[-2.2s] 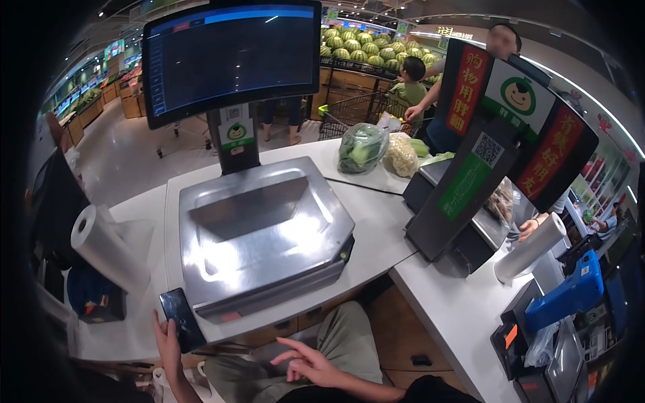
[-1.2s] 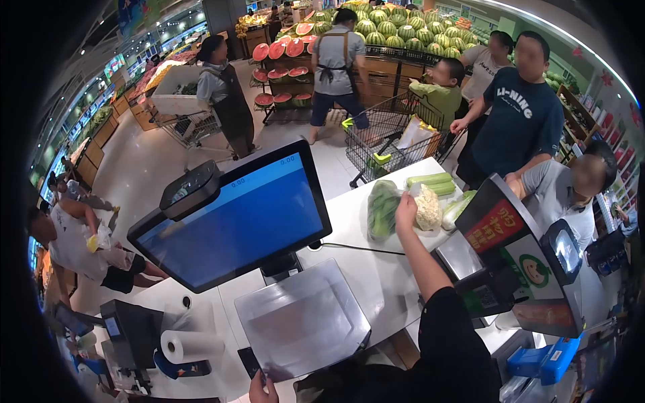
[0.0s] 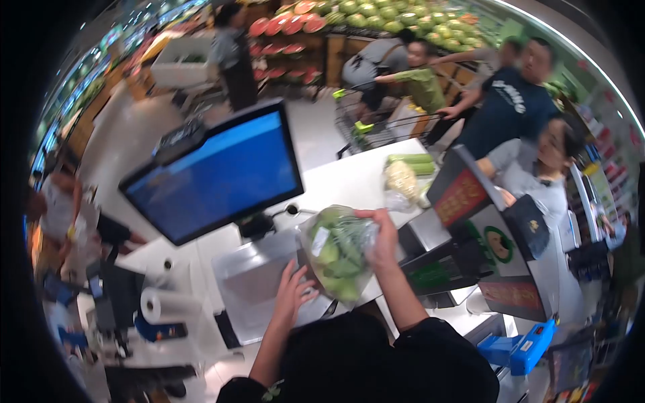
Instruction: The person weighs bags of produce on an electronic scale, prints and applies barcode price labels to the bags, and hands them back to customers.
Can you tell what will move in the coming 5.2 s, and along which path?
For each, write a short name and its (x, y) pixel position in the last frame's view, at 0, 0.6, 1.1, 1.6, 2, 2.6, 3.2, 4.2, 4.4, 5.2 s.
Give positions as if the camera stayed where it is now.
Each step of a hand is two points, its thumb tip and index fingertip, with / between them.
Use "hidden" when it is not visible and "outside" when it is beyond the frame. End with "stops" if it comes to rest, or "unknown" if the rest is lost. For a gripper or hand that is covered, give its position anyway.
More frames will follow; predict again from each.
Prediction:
bag of leafy greens: (339, 254) (362, 195) (363, 203) (333, 144) stops
wrapped cauliflower: (401, 183) (401, 183) (401, 183) (401, 183) (401, 179) (404, 177) (414, 164) (274, 285) (271, 286) (286, 288)
left hand: (298, 277)/(292, 262) (287, 298)/(288, 292) (296, 278)/(300, 272) (298, 265)/(307, 271) (281, 248)/(300, 266) (281, 250)/(301, 263) (290, 253)/(308, 268) (256, 297)/(277, 285) (250, 301)/(269, 299) (193, 236)/(170, 216)
right hand: (380, 211)/(366, 218) (374, 172)/(370, 179) (380, 189)/(381, 193) (366, 221)/(373, 211) (395, 184)/(409, 174) (401, 182)/(416, 165) (426, 165)/(417, 160) (287, 296)/(263, 270) (280, 298)/(257, 275) (331, 293)/(327, 288)

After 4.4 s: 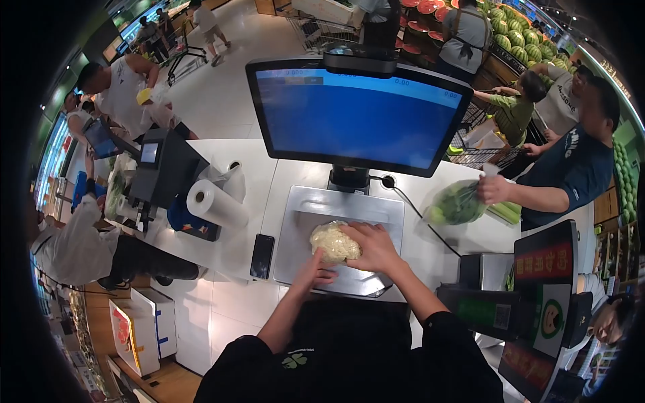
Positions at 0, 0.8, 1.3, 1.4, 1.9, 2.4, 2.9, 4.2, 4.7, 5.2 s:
wrapped cauliflower: (335, 242) (348, 251) (348, 251) (351, 255) (352, 254) (347, 261) (340, 256) stops
white barcode price label: hidden hidden hidden hidden hidden (392, 295) (392, 292) (423, 312) (431, 298) (430, 297)
left hand: (314, 247)/(330, 254) (314, 157)/(303, 124) (345, 247)/(346, 219) (350, 274)/(352, 243) (348, 272)/(367, 244) (339, 268)/(371, 264) (333, 279)/(352, 256) (420, 301)/(420, 300) (414, 300)/(421, 291) (412, 300)/(420, 290)
right hand: (351, 261)/(342, 228) (399, 282)/(396, 275) (408, 299)/(410, 289) (402, 304)/(406, 290) (390, 302)/(399, 285) (390, 301)/(395, 290) (391, 292)/(395, 292) (417, 325)/(426, 323) (438, 306)/(437, 305) (438, 306)/(437, 305)

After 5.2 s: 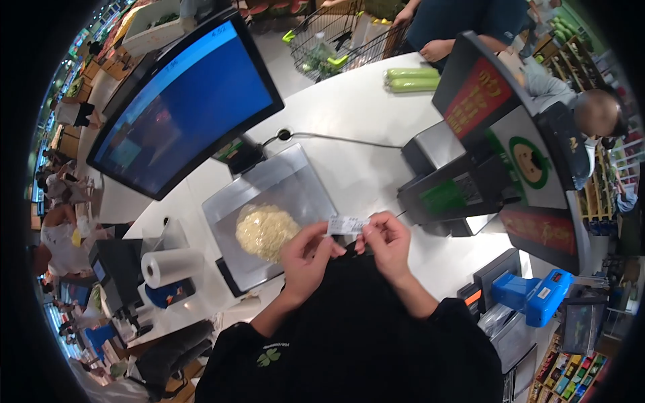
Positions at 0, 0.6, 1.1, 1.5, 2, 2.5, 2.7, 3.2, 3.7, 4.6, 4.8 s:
white barcode price label: (348, 225) (351, 229) (354, 225) (365, 214) (388, 217) (393, 223) (400, 221) (348, 219) (328, 222) hidden hidden
left hand: (329, 240)/(331, 224) (337, 248)/(336, 231) (331, 247)/(332, 228) (356, 238)/(351, 232) (349, 240)/(345, 236) (358, 247)/(354, 245) (372, 260)/(369, 256) (250, 245)/(246, 239) (259, 246)/(261, 232) (257, 239)/(249, 230) (249, 242)/(241, 231)
right hand: (365, 227)/(365, 227) (365, 226)/(368, 226) (364, 217)/(370, 219) (373, 220)/(378, 222) (395, 223)/(400, 224) (401, 227)/(406, 229) (407, 226)/(412, 227) (356, 222)/(360, 224) (341, 224)/(345, 221) (269, 215)/(268, 186) (273, 244)/(268, 204)

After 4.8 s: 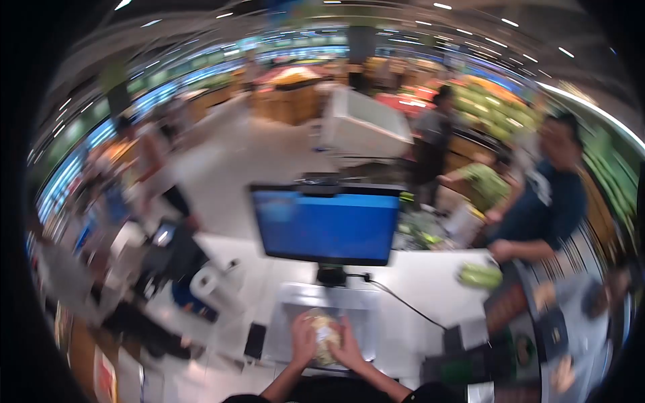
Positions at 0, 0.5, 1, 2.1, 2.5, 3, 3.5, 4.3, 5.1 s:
wrapped cauliflower: (322, 339) (322, 336) (321, 335) (402, 334) (442, 290) (457, 277) (486, 233) hidden hidden
white barcode price label: hidden hidden hidden (432, 359) (418, 387) (422, 392) outside outside hidden
white barcode price label: (324, 333) (317, 332) (321, 334) (402, 323) (444, 275) hidden hidden hidden hidden
left hand: (312, 330)/(312, 320) (323, 336)/(314, 319) (322, 340)/(309, 320) (400, 323)/(400, 308) (444, 276)/(437, 268) (457, 257)/(455, 253) (456, 275)/(455, 266) (421, 344)/(421, 344) outside
right hand: (328, 343)/(344, 317) (336, 346)/(358, 323) (329, 332)/(356, 313) (409, 376)/(424, 368) (406, 401)/(414, 396) (412, 402)/(419, 396) outside outside unknown

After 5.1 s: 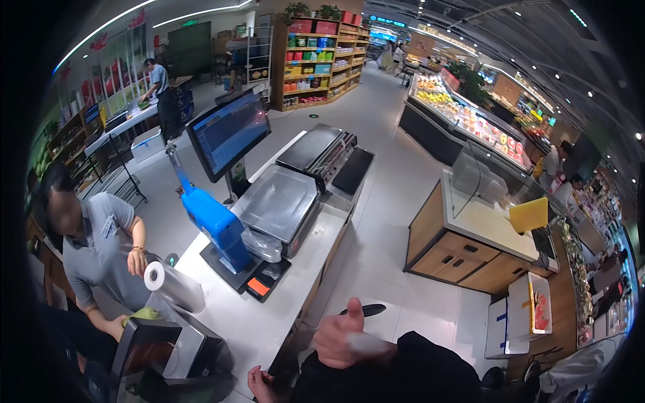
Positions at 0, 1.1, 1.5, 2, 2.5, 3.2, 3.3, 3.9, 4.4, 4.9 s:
white barcode price label: (367, 345) (458, 377) (334, 367) outside outside (209, 402) (207, 397) (197, 362) (185, 276) (188, 275)
left hand: (256, 369)/(259, 369) (272, 348)/(276, 348) (252, 369)/(254, 365) outside outside outside/(251, 402) outside outside outside/(249, 402) (237, 401)/(247, 397)
right hand: (358, 303)/(350, 343) (453, 314)/(414, 362) (298, 309)/(317, 369) (210, 377)/outside outside (222, 361)/outside (207, 369)/outside (214, 317)/(188, 359) (215, 290)/(193, 283) (213, 294)/(195, 280)

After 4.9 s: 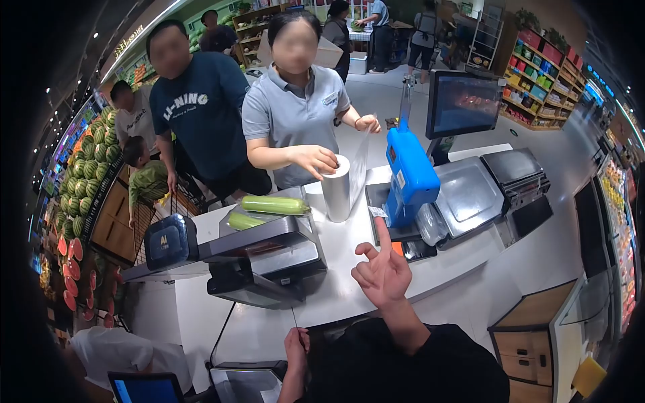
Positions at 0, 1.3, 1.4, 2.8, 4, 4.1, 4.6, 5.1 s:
white barcode price label: (378, 213) (309, 369) (347, 369) outside (299, 334) (302, 334) (301, 336) (263, 385)
left hand: (294, 329)/(305, 333) (286, 330)/(296, 331) (282, 338)/(292, 338) outside outside outside outside outside
right hand: (395, 251)/(377, 221) (370, 317)/(319, 351) (348, 311)/(328, 362) outside (298, 336)/(306, 333) (297, 335)/(308, 334) (304, 333)/(314, 334) outside

